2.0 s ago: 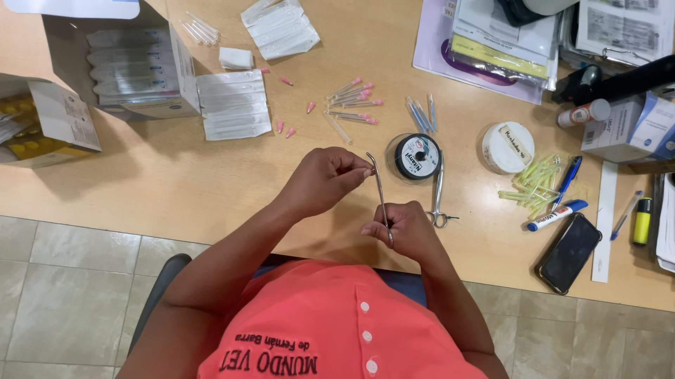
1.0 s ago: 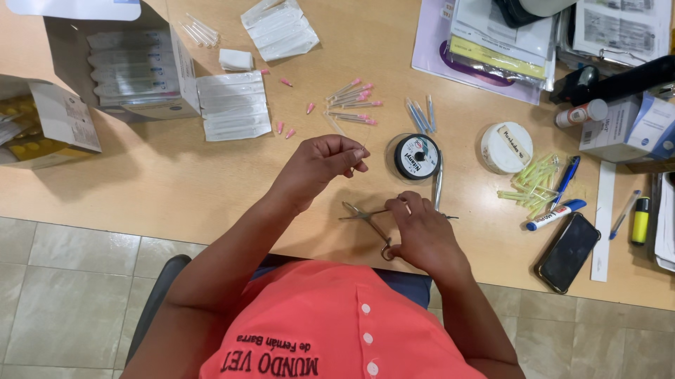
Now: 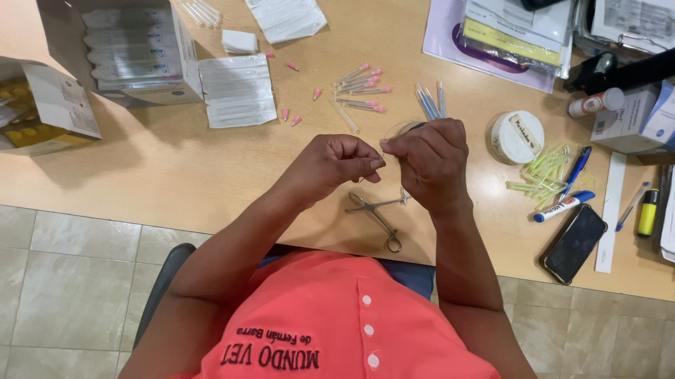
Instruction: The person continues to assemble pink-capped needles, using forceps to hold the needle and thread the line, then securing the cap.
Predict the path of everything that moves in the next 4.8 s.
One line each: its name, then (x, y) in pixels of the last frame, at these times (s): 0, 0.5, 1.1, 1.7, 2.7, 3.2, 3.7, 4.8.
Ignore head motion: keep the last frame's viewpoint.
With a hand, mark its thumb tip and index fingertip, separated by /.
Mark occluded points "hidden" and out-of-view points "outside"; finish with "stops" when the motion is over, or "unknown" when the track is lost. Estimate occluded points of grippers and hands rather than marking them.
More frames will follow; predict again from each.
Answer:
bare needle with blue line: (381, 158) (378, 169) (365, 146) (369, 143) (380, 155) (387, 163) (387, 163) (375, 144)
left hand: (378, 167)/(381, 163) (379, 167)/(383, 165) (371, 138)/(378, 115) (368, 138)/(377, 113) (376, 160)/(391, 138) (381, 178)/(399, 158) (376, 178)/(393, 164) (373, 150)/(381, 144)
right hand: (391, 139)/(387, 147) (391, 134)/(388, 137) (392, 160)/(381, 161) (381, 153)/(375, 156) (403, 159)/(390, 160) (406, 148)/(396, 153) (396, 147)/(389, 152) (388, 168)/(389, 167)

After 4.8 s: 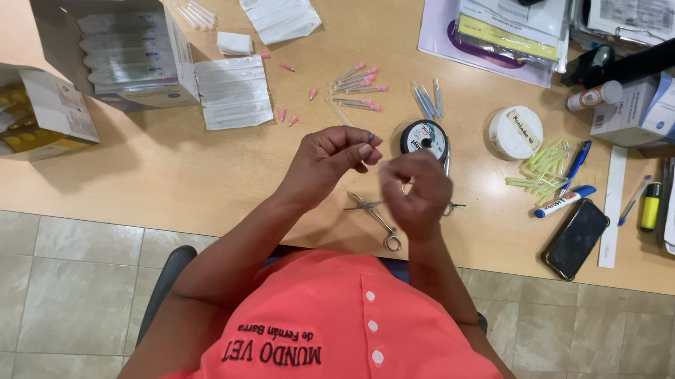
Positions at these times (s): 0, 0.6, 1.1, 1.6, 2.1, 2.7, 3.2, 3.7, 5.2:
bare needle with blue line: (370, 142) (370, 161) (370, 163) (367, 167) (373, 162) (369, 165) (375, 149) (373, 158) (360, 164)
left hand: (368, 148)/(376, 142) (366, 167)/(371, 165) (367, 169)/(371, 166) (366, 178)/(368, 164) (369, 171)/(371, 154) (366, 168)/(372, 151) (372, 158)/(380, 144) (364, 166)/(370, 150) (361, 171)/(361, 166)
right hand: (384, 166)/(385, 165) (371, 171)/(387, 145) (370, 170)/(386, 150) (368, 174)/(391, 157) (375, 163)/(387, 150) (373, 173)/(368, 162) (386, 141)/(382, 145) (387, 148)/(382, 153) (357, 170)/(362, 162)

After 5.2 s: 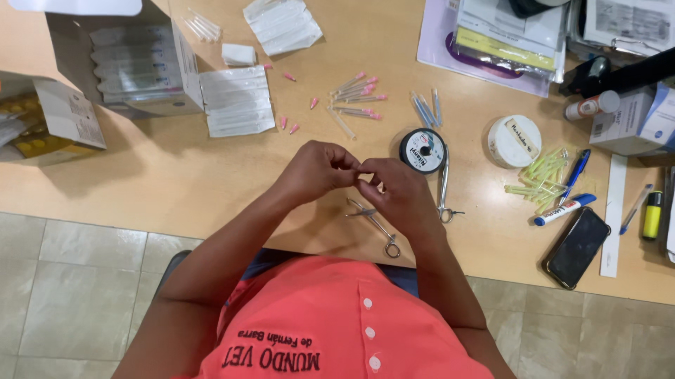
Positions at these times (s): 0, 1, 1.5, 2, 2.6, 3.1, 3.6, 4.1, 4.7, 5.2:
bare needle with blue line: (359, 172) (381, 155) (389, 154) (383, 157) (381, 158) (382, 161) (384, 164) (389, 166) (388, 156) (379, 157)
clear needle cap: (344, 125) (345, 133) (371, 149) (370, 157) (369, 160) (372, 163) (375, 166) (383, 170) (379, 160) (369, 159)
left hand: (360, 179)/(360, 173) (342, 132)/(348, 130) (365, 147)/(368, 142) (364, 151)/(368, 149) (367, 153)/(372, 153) (373, 157)/(376, 159) (372, 160)/(373, 164) (376, 166)/(381, 173) (376, 157)/(387, 147) (373, 161)/(378, 159)
right hand: (356, 178)/(361, 170) (388, 154)/(388, 152) (396, 152)/(394, 151) (392, 154)/(390, 155) (391, 156)/(390, 156) (390, 157)/(391, 158) (388, 166)/(390, 156) (385, 173)/(391, 157) (398, 157)/(404, 143) (384, 168)/(396, 139)

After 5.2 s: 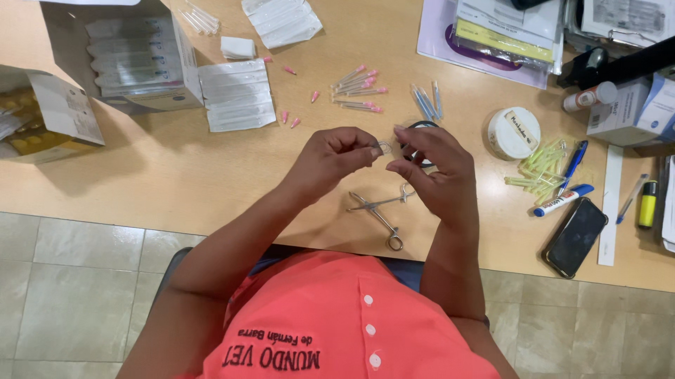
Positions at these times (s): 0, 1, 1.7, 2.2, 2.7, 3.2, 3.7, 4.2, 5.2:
bare needle with blue line: (382, 148) (382, 174) (385, 165) (382, 167) (379, 158) (388, 152) hidden hidden hidden
clear needle cap: (377, 148) (376, 177) (385, 163) (385, 159) (379, 142) (384, 143) (435, 112) (406, 131) (406, 131)
pink-hubbed needle: (368, 107) (368, 107) (368, 107) (368, 107) (368, 107) (368, 107) (375, 107) (368, 128) (384, 188)
clear needle cap: (354, 105) (354, 105) (354, 105) (354, 105) (354, 105) (354, 105) (358, 117) (361, 127) (353, 162)
left hand: (376, 153)/(381, 151) (381, 183)/(389, 175) (385, 170)/(391, 163) (379, 169)/(386, 162) (374, 159)/(380, 151) (377, 157)/(391, 147) (361, 119)/(363, 114) (362, 128)/(353, 126) (348, 156)/(350, 152)
right hand: (387, 160)/(399, 130) (386, 181)/(387, 169) (388, 164)/(390, 161) (389, 164)/(389, 163) (384, 159)/(381, 155) (388, 153)/(393, 142) (429, 110)/(431, 107) (373, 131)/(374, 124) (397, 163)/(399, 162)

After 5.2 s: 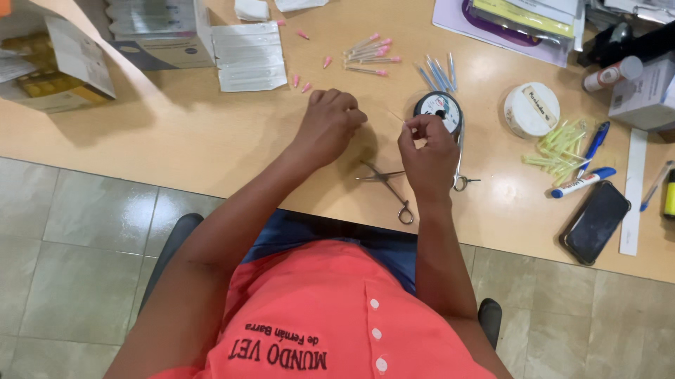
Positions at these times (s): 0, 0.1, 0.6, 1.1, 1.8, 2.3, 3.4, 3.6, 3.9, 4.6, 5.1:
pink-hubbed needle: (398, 118) (378, 120) (391, 104) stops
clear needle cap: (364, 125) (364, 130) (365, 123) (368, 109) stops
black spool of blue nylon line: (438, 114) (438, 114) (437, 114) (458, 134) (544, 142) (640, 176) (478, 121) (472, 129) (458, 147) (462, 129) (447, 166)
length of blue nylon line: hidden hidden hidden hidden (428, 116) (346, 74) hidden hidden hidden hidden (398, 109)
left hand: (358, 127)/(360, 123) (361, 135)/(361, 127) (367, 133)/(367, 116) (427, 142)/(424, 72) (355, 93)/(362, 89) (282, 51)/(285, 51) (419, 137)/(409, 150) (387, 98)/(377, 109) (370, 87)/(358, 103) (438, 196)/(440, 151) (357, 73)/(358, 112)
right hand: (409, 130)/(411, 127) (391, 135)/(394, 132) (417, 128)/(461, 93) (473, 160)/(470, 102) (556, 166)/(550, 121) (671, 213)/(642, 153) (469, 120)/(519, 98) (469, 126)/(506, 99) (459, 137)/(478, 112) (480, 124)/(498, 97) (444, 161)/(462, 131)

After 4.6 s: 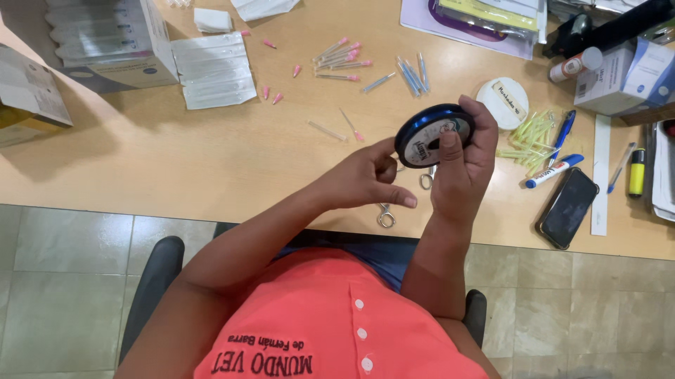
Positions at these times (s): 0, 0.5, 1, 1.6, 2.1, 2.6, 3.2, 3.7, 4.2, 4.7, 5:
black spool of blue nylon line: (435, 136) (424, 172) (430, 192) (421, 184) (411, 179) (413, 113) (407, 112) stops
steel scissors: (429, 175) (429, 175) (429, 175) (429, 175) (429, 175) (429, 175) (439, 150) (473, 154) (369, 154) (436, 150) (432, 153)
length of blue nylon line: hidden (370, 120) (303, 116) (261, 146) (231, 168) (237, 171) (240, 172) (242, 173) (239, 172) stops
left hand: (416, 205)/(416, 158) (325, 88)/(329, 127) (99, 28)/(144, 68) (329, 169)/(361, 107) (384, 156)/(389, 152) (346, 116)/(349, 115) (353, 121)/(349, 119) (354, 123)/(349, 121) (353, 124)/(348, 127) (348, 113)/(342, 116) (339, 113)/(340, 116)
right hand: (452, 132)/(468, 103) (420, 168)/(436, 136) (421, 179)/(421, 167) (414, 159)/(414, 164) (404, 173)/(410, 148) (414, 116)/(407, 95) (430, 181)/(438, 170) (447, 182)/(454, 178) (363, 176)/(364, 185) (427, 181)/(438, 177) (527, 183)/(594, 211)

